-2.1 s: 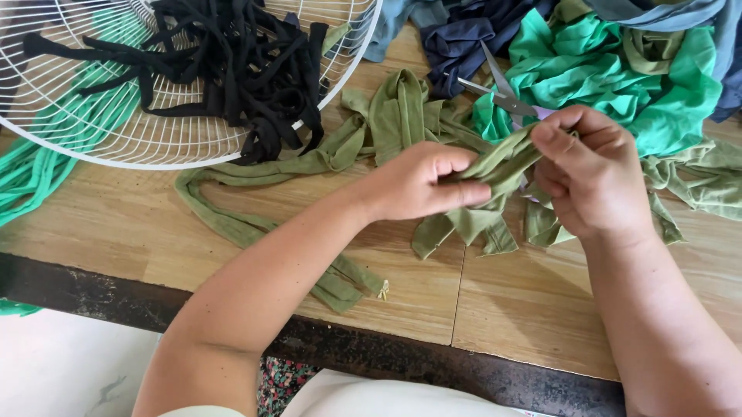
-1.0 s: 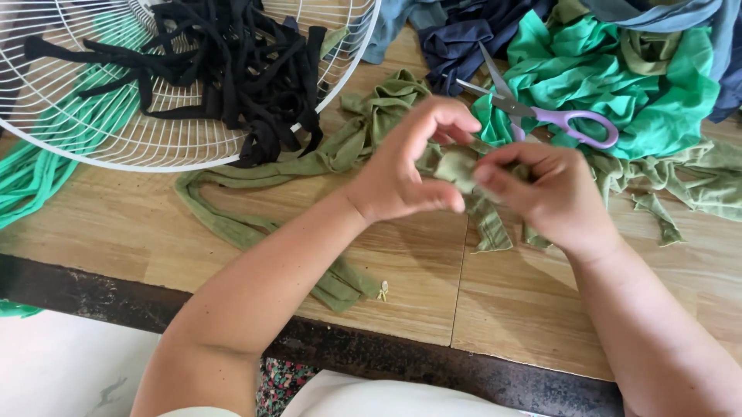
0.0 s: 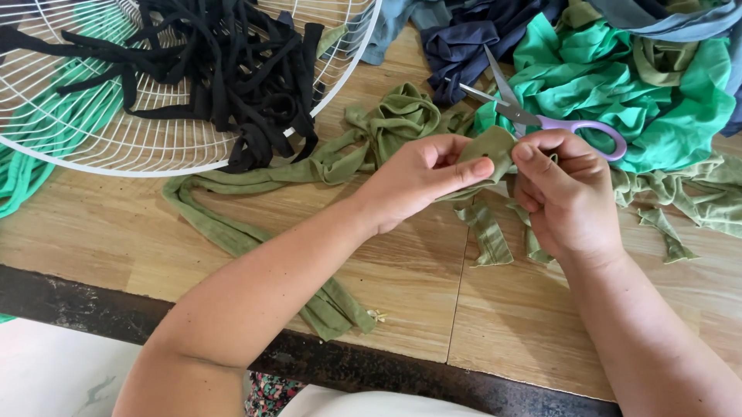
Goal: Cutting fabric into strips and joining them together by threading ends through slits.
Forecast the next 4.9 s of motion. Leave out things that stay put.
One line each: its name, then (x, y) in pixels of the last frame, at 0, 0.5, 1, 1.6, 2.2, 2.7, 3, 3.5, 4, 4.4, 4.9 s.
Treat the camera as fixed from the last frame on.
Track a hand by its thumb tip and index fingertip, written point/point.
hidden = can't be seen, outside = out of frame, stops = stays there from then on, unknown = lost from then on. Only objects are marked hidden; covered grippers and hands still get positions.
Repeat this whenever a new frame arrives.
wide olive green fabric strip: (494, 156) (491, 151) (487, 168) (483, 171) (487, 180) (522, 176) (483, 151) (458, 156) (543, 106) (487, 168) (582, 128)
long olive green joined strip: (345, 158) (344, 154) (343, 157) (341, 158) (347, 154) (350, 152) (327, 158) (339, 163) (301, 178) (330, 172) (299, 182)
left hand: (489, 171)/(485, 169) (471, 159)/(475, 148) (475, 174)/(479, 166) (471, 159)/(478, 156) (475, 179)/(477, 170) (486, 191)/(472, 191) (446, 121)/(441, 120) (437, 135)/(438, 129) (375, 70)/(376, 68) (426, 111)/(425, 113) (362, 56)/(364, 40)
right hand: (526, 150)/(526, 148) (500, 167)/(512, 128) (493, 174)/(491, 157) (534, 162)/(508, 167) (527, 174)/(517, 149) (577, 126)/(581, 129) (504, 205)/(509, 169) (510, 198)/(489, 183) (681, 103)/(668, 125) (553, 179)/(539, 148) (718, 228)/(741, 222)

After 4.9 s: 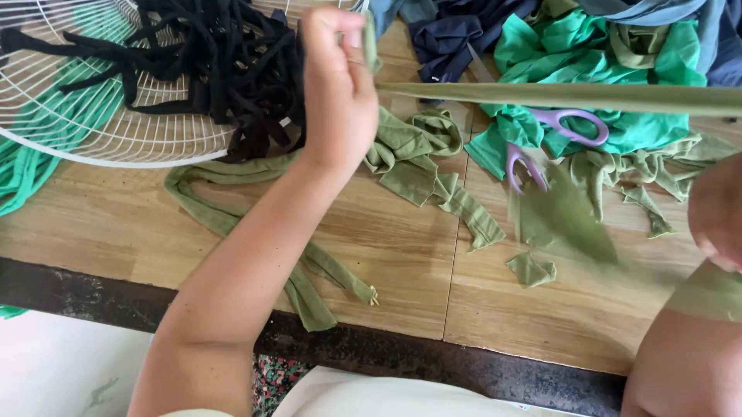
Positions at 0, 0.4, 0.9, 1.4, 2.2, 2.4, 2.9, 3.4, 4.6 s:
purple-handled scissors: (533, 116) (533, 116) (533, 116) (533, 116) (533, 116) (533, 116) (517, 113) (525, 118) (633, 79)
wide olive green fabric strip: (568, 98) (495, 220) (564, 151) (546, 239) (513, 118) (488, 166) (439, 81) (437, 70) (462, 88)
long olive green joined strip: (301, 160) (339, 139) (318, 155) (338, 144) stops
left hand: (358, 40)/(360, 21) (456, 105)/(457, 94) (410, 93)/(414, 91) (496, 242)/(496, 246) (502, 159)/(520, 122) (465, 127)/(507, 127) (421, 58)/(445, 43) (428, 31)/(446, 30) (454, 86)/(478, 64)
right hand: (700, 190)/(721, 184) (490, 178)/(480, 125) (662, 164)/(647, 96) (587, 262)/(527, 212) (569, 132)/(603, 10) (548, 118)/(540, 89) (521, 167)/(536, 154) (532, 171)/(546, 138) (628, 161)/(591, 143)

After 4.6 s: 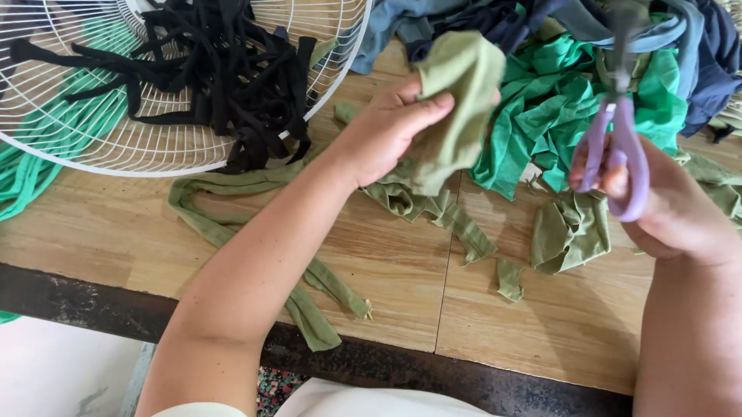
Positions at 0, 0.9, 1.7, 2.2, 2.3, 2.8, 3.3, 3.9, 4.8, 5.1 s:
purple-handled scissors: (618, 102) (660, 103) (618, 104) (645, 46) (638, 51) (556, 56) (503, 103) (576, 87) (618, 46) (612, 46)
wide olive green fabric strip: (458, 104) (547, 160) (486, 169) (491, 134) (508, 130) (474, 152) (434, 89) (410, 149) (475, 148) (482, 143)
left hand: (450, 101)/(473, 82) (510, 190)/(480, 211) (492, 127)/(523, 107) (475, 97)/(478, 78) (450, 68)/(432, 50) (481, 127)/(507, 123) (423, 65)/(457, 22) (402, 67)/(468, 31) (470, 119)/(493, 117) (472, 113)/(494, 126)
right hand: (616, 178)/(582, 159) (565, 176)/(565, 155) (544, 174)/(549, 149) (562, 106)/(561, 100) (576, 75)/(580, 66) (514, 57)/(514, 13) (458, 170)/(476, 129) (486, 155)/(522, 118) (531, 106)/(570, 79) (535, 96)/(567, 76)

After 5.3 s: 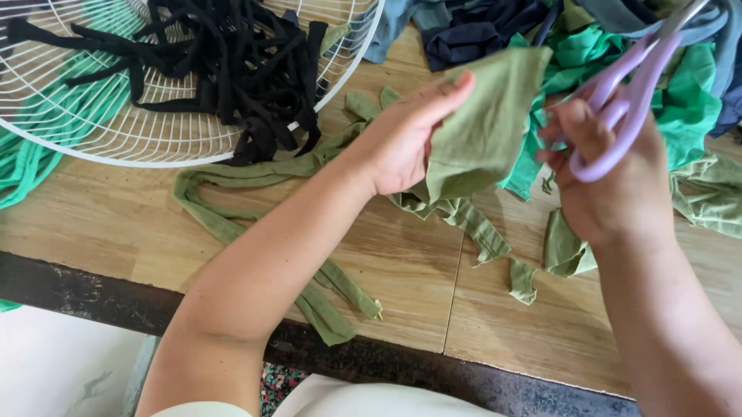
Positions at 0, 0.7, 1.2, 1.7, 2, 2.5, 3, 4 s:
purple-handled scissors: (656, 46) (492, 186) (493, 183) (497, 191) (497, 198) (496, 200) (495, 194) (503, 186)
wide olive green fabric strip: (487, 122) (431, 57) (430, 65) (436, 66) (446, 65) (450, 68) (453, 72) (473, 87)
left hand: (467, 82)/(495, 92) (428, 73)/(450, 2) (433, 102)/(446, 1) (455, 101)/(457, 21) (466, 116)/(461, 13) (471, 122)/(477, 47) (481, 114)/(481, 31) (484, 132)/(481, 83)
right hand: (573, 113)/(576, 107) (486, 248)/(488, 213) (485, 241)/(493, 216) (485, 241)/(498, 238) (483, 250)/(490, 240) (485, 249)/(487, 246) (481, 240)/(485, 240) (483, 231)/(482, 224)

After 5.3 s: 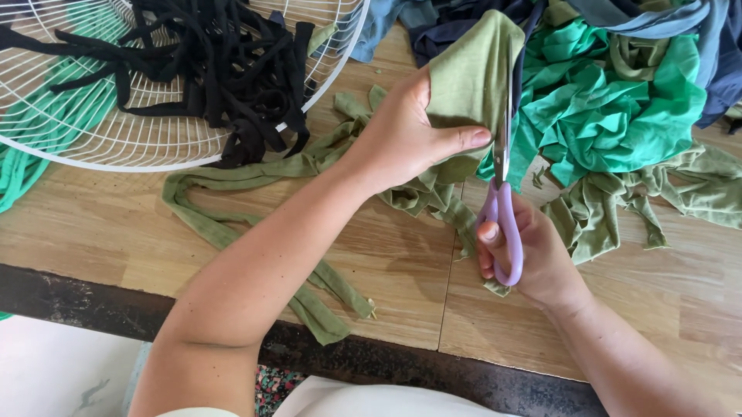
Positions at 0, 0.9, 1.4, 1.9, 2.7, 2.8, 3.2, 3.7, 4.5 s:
wide olive green fabric strip: (473, 87) (460, 89) (449, 81) (465, 87) (460, 71) (471, 73) (466, 93) (464, 101) (432, 96)
left hand: (483, 140)/(485, 90) (467, 94)/(474, 62) (456, 75)/(453, 72) (467, 131)/(481, 74) (477, 103)/(477, 70) (484, 119)/(484, 55) (471, 100)/(485, 89) (456, 70)/(492, 52) (426, 49)/(460, 30)
right hand: (483, 228)/(480, 225) (487, 225)/(479, 219) (478, 232)/(475, 223) (484, 231)/(481, 231) (485, 233)/(480, 225) (486, 228)/(482, 222) (495, 232)/(479, 216) (504, 228)/(482, 220) (503, 241)/(484, 241)

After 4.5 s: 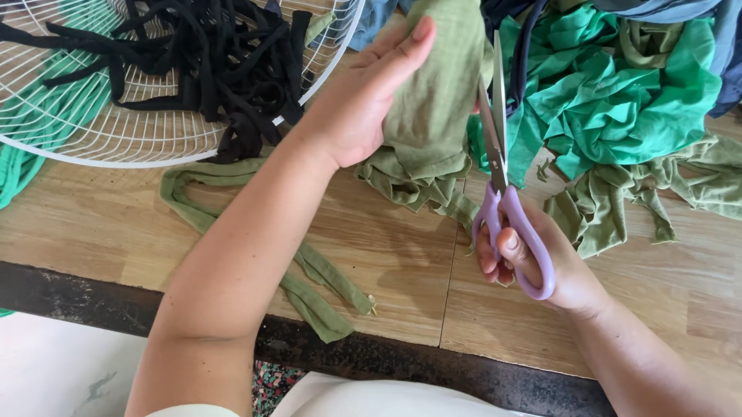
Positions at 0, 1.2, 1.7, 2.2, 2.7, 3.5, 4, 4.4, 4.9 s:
purple-handled scissors: (500, 183) (513, 192) (510, 208) (504, 215) (500, 231) (500, 240) (497, 248) (578, 129) (695, 99)
wide olive green fabric strip: (434, 87) (415, 132) (416, 134) (403, 159) (395, 199) (387, 219) (394, 240) (439, 211) (450, 193)
narrow olive fabric offcut: hidden hidden hidden hidden hidden hidden hidden (483, 186) (588, 106)
left hand: (427, 37)/(463, 17) (417, 84)/(399, 123) (416, 158)/(432, 149) (411, 166)/(425, 170) (399, 202)/(420, 203) (417, 222)/(417, 246) (426, 243)/(408, 273) (465, 202)/(511, 194) (469, 169)/(497, 109)
right hand: (507, 237)/(487, 237) (516, 254)/(510, 232) (529, 265)/(512, 237) (527, 273)/(512, 250) (526, 288)/(520, 261) (540, 297)/(519, 266) (539, 300)/(524, 269) (510, 219)/(502, 176) (631, 121)/(689, 80)

